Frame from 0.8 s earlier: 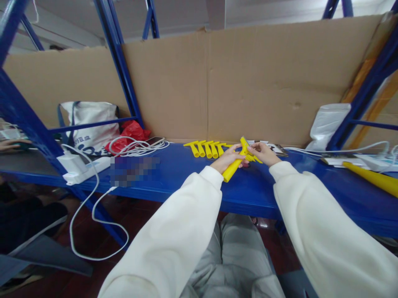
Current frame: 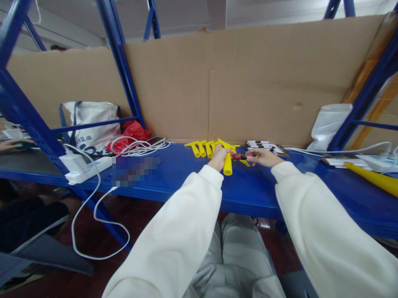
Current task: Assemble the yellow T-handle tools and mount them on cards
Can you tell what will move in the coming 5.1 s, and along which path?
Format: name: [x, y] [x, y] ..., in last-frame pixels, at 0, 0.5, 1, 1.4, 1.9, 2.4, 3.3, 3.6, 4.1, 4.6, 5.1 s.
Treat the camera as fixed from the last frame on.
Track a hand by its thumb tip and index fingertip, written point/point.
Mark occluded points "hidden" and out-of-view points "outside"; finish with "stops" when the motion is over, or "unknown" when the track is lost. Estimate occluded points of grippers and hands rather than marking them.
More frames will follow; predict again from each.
red and black screwdriver: [241, 156] [256, 147] [267, 141] [267, 141] [267, 140] [259, 138] [252, 137] stops
left hand: [232, 150]/[225, 141] [233, 153]/[229, 144] [237, 159]/[236, 149] [239, 161]/[238, 150] [238, 162]/[238, 151] [234, 156]/[230, 146] [228, 152]/[223, 142] stops
right hand: [242, 158]/[247, 157] [265, 130]/[270, 138] [288, 131]/[288, 136] [286, 127]/[289, 136] [286, 124]/[285, 133] [279, 123]/[279, 131] [271, 125]/[271, 135] [270, 126]/[273, 137] stops

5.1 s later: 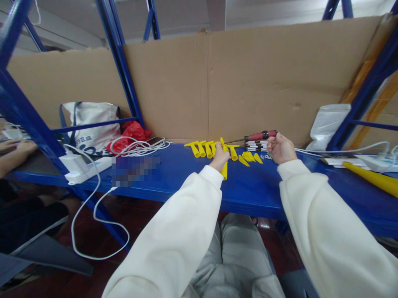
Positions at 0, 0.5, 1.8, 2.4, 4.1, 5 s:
red and black screwdriver: [252, 137] [254, 140] [253, 137] [253, 137] [251, 154] [245, 162]
right hand: [272, 126]/[275, 136] [275, 125]/[276, 136] [274, 124]/[277, 136] [271, 127]/[273, 136] [262, 144]/[267, 146] [257, 159]/[261, 160]

